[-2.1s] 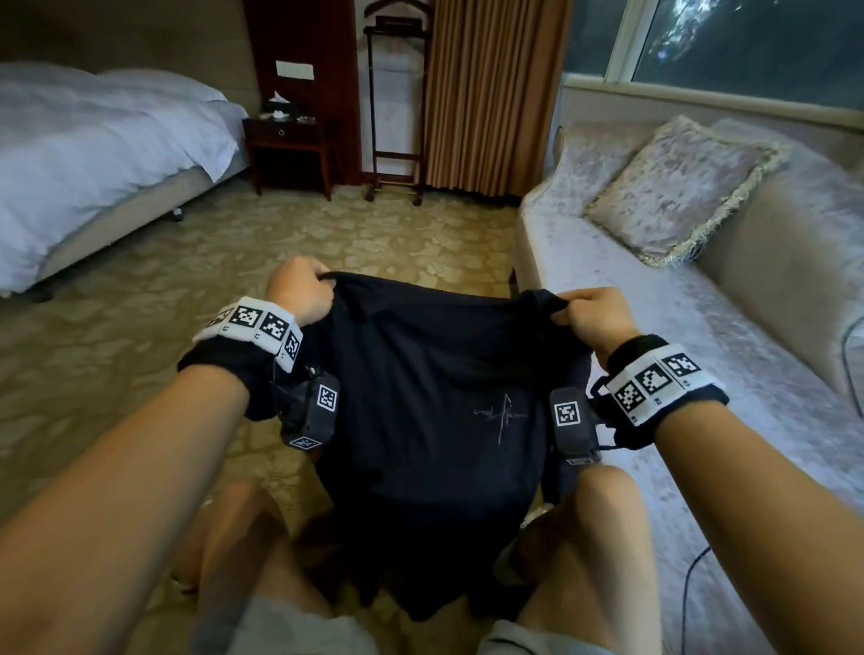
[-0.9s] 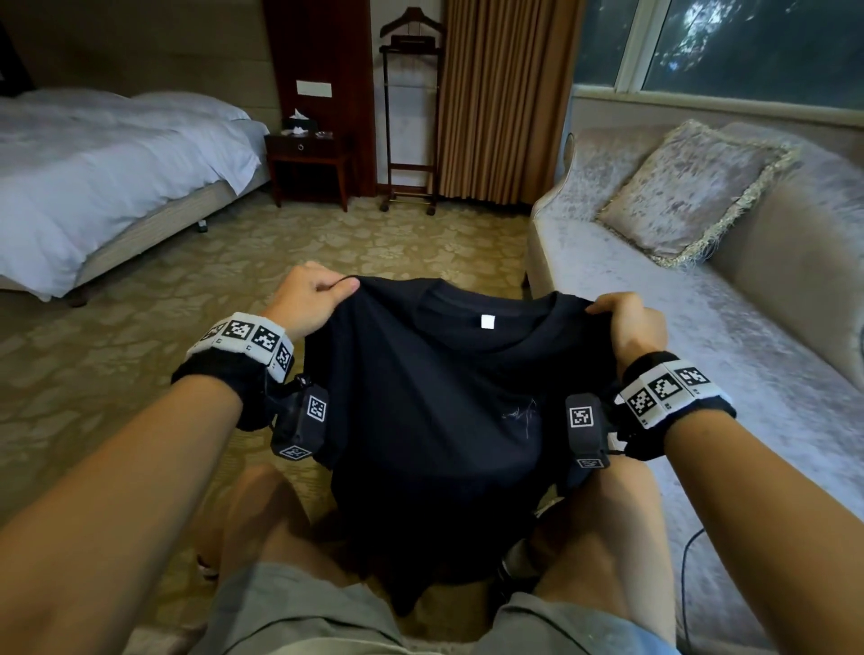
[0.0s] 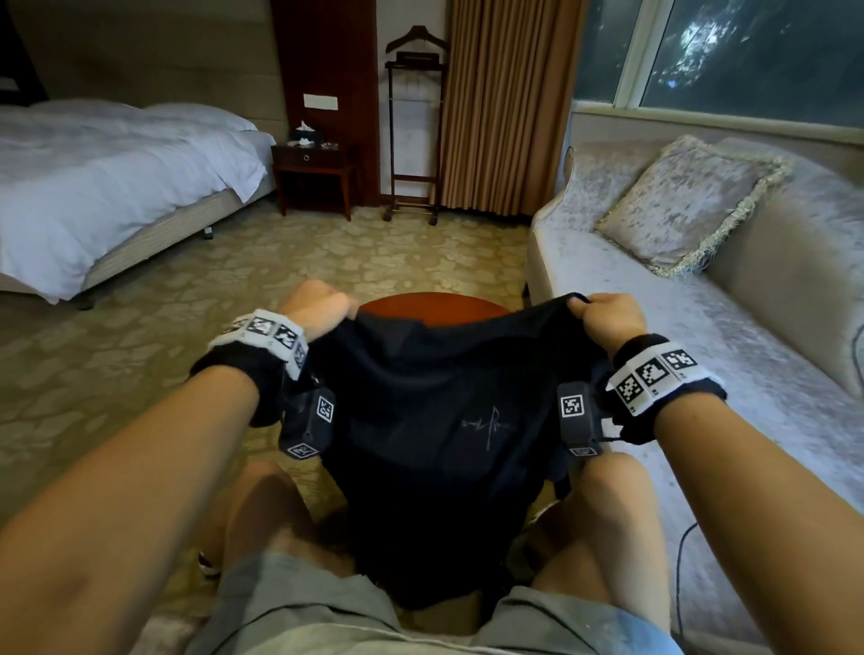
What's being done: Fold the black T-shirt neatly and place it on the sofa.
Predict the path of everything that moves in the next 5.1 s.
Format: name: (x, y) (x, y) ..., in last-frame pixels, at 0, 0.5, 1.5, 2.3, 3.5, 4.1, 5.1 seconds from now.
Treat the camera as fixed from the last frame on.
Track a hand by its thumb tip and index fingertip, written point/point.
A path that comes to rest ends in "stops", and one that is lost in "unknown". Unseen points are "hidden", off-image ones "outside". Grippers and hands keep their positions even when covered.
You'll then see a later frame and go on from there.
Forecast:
black T-shirt: (443, 439) (433, 427) (433, 390) (440, 377) (438, 405) (425, 404) (420, 395)
left hand: (350, 313)/(349, 317) (321, 274)/(315, 274) (419, 346)/(405, 329) (428, 307)/(409, 292) (438, 396)/(406, 363) (397, 353)/(361, 334) (308, 329)/(313, 338)
right hand: (568, 295)/(567, 313) (578, 294)/(582, 298) (457, 350)/(473, 333) (449, 308)/(471, 297) (456, 401)/(488, 370) (422, 371)/(453, 336) (345, 357)/(382, 334)

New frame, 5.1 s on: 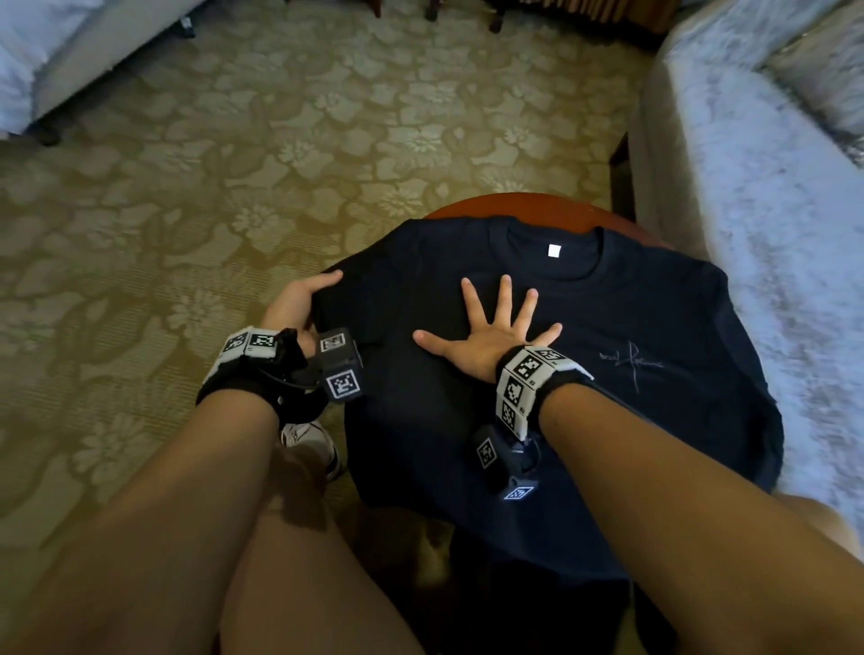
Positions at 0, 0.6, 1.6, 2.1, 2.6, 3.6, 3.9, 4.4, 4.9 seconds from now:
black T-shirt: (527, 405) (599, 419) (586, 394) (557, 407) (543, 403) (547, 339) (548, 349) (572, 349) (611, 397)
left hand: (348, 276)/(357, 286) (698, 301)/(668, 265) (718, 370)/(687, 315) (506, 288)/(488, 257) (561, 378)/(531, 303) (555, 248)/(527, 199) (524, 239)/(489, 193) (442, 383)/(385, 349) (485, 490)/(480, 435)
right hand: (412, 336)/(464, 283) (782, 358)/(773, 351) (789, 338)/(785, 340) (650, 315)/(639, 291) (567, 368)/(591, 317) (553, 242)/(580, 206) (562, 248)/(588, 207) (520, 376)/(522, 348) (501, 423)/(484, 456)

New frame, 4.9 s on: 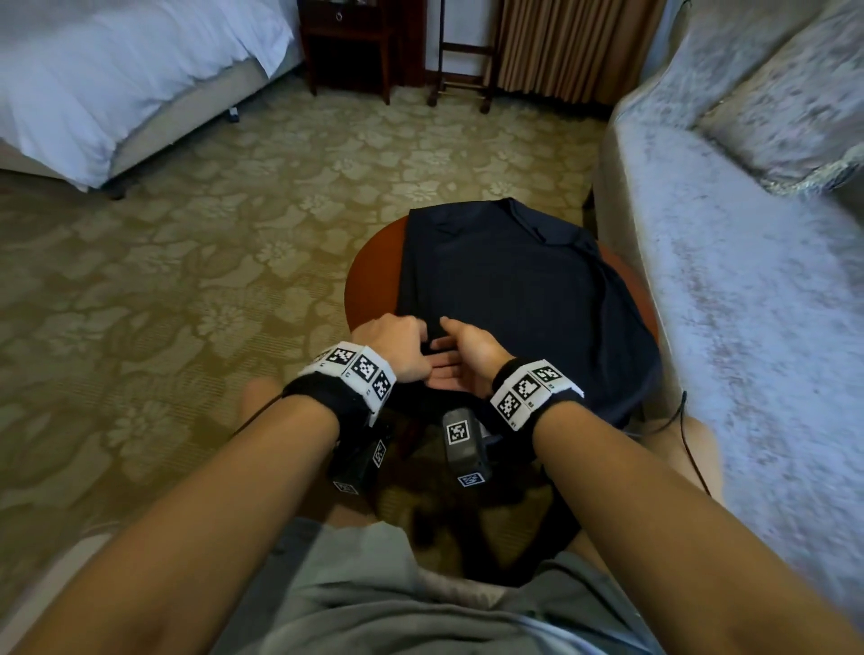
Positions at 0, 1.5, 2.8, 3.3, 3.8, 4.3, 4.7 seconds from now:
black T-shirt: (513, 300) (519, 294) (526, 310) (510, 320) (502, 321) (494, 317) (494, 276)
left hand: (427, 367)/(427, 338) (551, 353)/(541, 354) (527, 336)/(521, 312) (454, 305)/(426, 310) (449, 262)/(436, 254) (441, 196)/(416, 207) (433, 149)/(446, 136)
right hand: (438, 321)/(428, 349) (632, 368)/(628, 379) (597, 373)/(606, 417) (593, 335)/(597, 349) (582, 289)/(579, 287) (577, 219)/(591, 237) (584, 168)/(585, 154)

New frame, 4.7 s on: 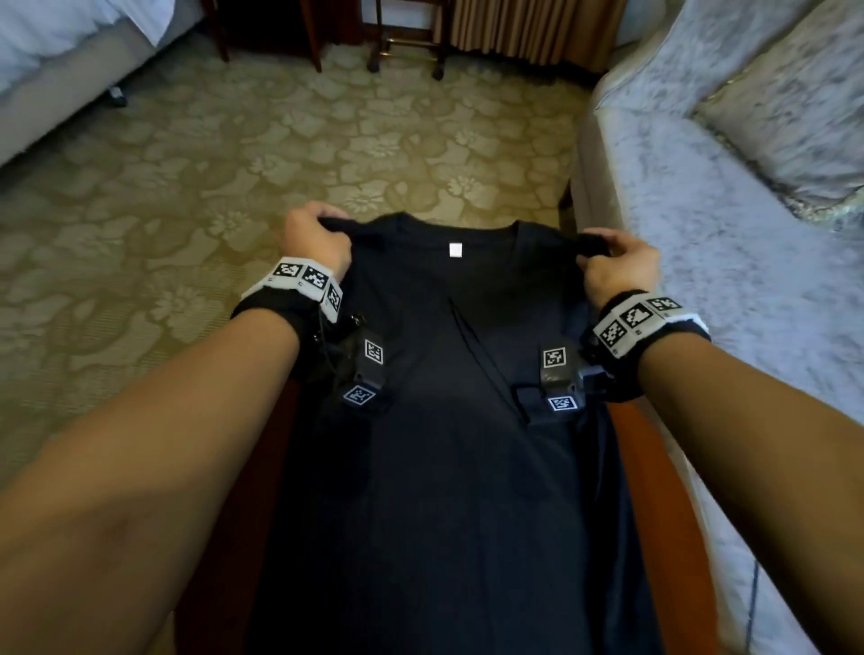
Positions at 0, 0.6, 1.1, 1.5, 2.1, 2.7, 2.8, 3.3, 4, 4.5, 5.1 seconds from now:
black T-shirt: (448, 452) outside (458, 638) (462, 653) (456, 641) (457, 490) (460, 491) (457, 533) (458, 592) (457, 629) outside
left hand: (335, 242)/(353, 221) (308, 591)/(302, 566) (280, 516)/(279, 527) (305, 541)/(268, 524) (333, 575)/(332, 539) (410, 475)/(387, 413) (408, 465)/(386, 408) (311, 632)/(259, 614) outside/(226, 623) outside outside
right hand: (579, 258)/(579, 236) (715, 619)/(676, 585) (654, 534)/(663, 559) (667, 583)/(684, 574) (556, 586)/(560, 580) (512, 487)/(523, 428) (530, 479)/(536, 424) (607, 632)/(638, 632) outside outside outside

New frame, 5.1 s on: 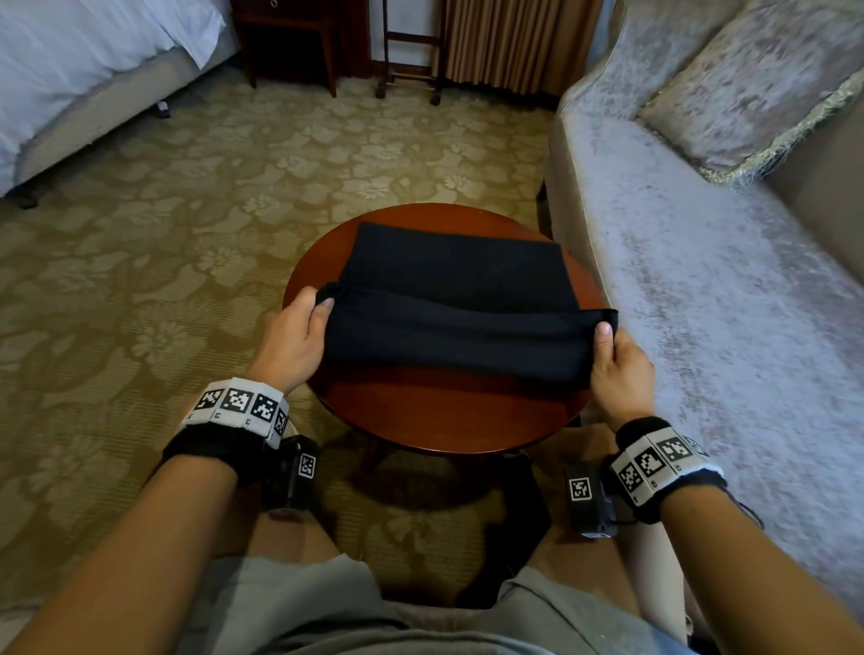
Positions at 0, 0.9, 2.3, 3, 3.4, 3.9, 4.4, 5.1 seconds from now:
black T-shirt: (459, 308) (451, 357) (460, 322) (458, 325) (460, 348) (460, 356) (458, 249) (464, 294)
left hand: (327, 297)/(319, 319) (345, 290)/(340, 304) (420, 302)/(411, 271) (435, 334)/(401, 294) (420, 287)/(408, 259) (396, 249)/(384, 255) (407, 187)/(399, 174) (414, 316)/(393, 304)
right hand: (604, 325)/(601, 356) (559, 297)/(564, 302) (491, 325)/(501, 297) (494, 328)/(498, 309) (494, 290)/(494, 283) (486, 254)/(505, 267) (518, 203)/(516, 195) (516, 309)/(535, 300)

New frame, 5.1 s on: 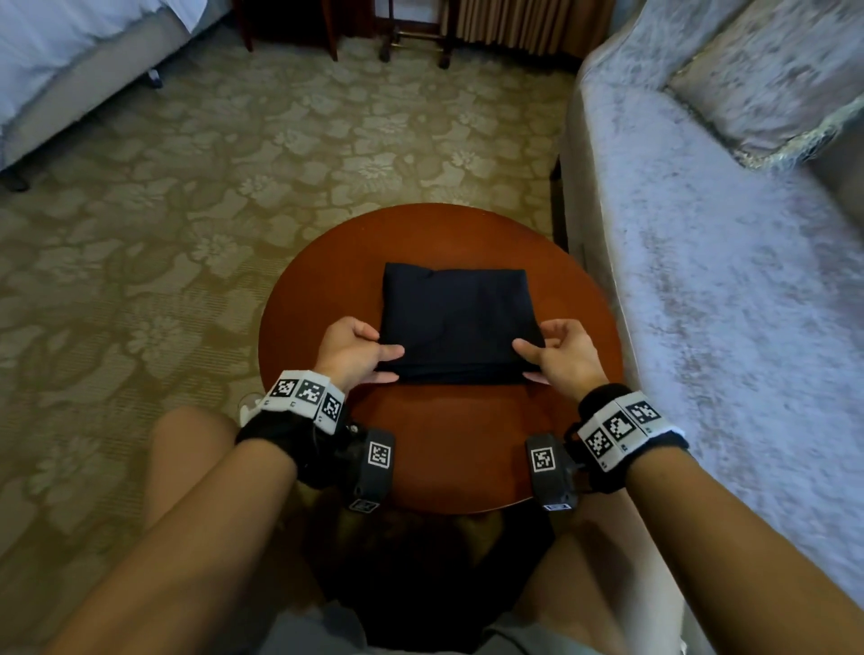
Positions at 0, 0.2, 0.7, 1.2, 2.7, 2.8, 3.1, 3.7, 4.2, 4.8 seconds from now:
black T-shirt: (458, 324) (460, 328) (456, 327) (455, 330) (464, 344) (464, 344) (464, 344) (477, 375) (798, 367) hidden
left hand: (402, 350)/(378, 336) (396, 338)/(382, 304) (475, 351)/(418, 289) (458, 310)/(456, 276) (393, 394)/(443, 339) (395, 390)/(441, 344) (415, 387)/(435, 346) (424, 322)/(413, 354) (735, 260)/(669, 271) outside
right hand: (516, 341)/(539, 328) (518, 343)/(544, 296) (475, 330)/(506, 295) (464, 306)/(465, 276) (537, 400)/(493, 349) (537, 396)/(497, 349) (529, 376)/(507, 360) (540, 346)/(540, 368) outside unknown

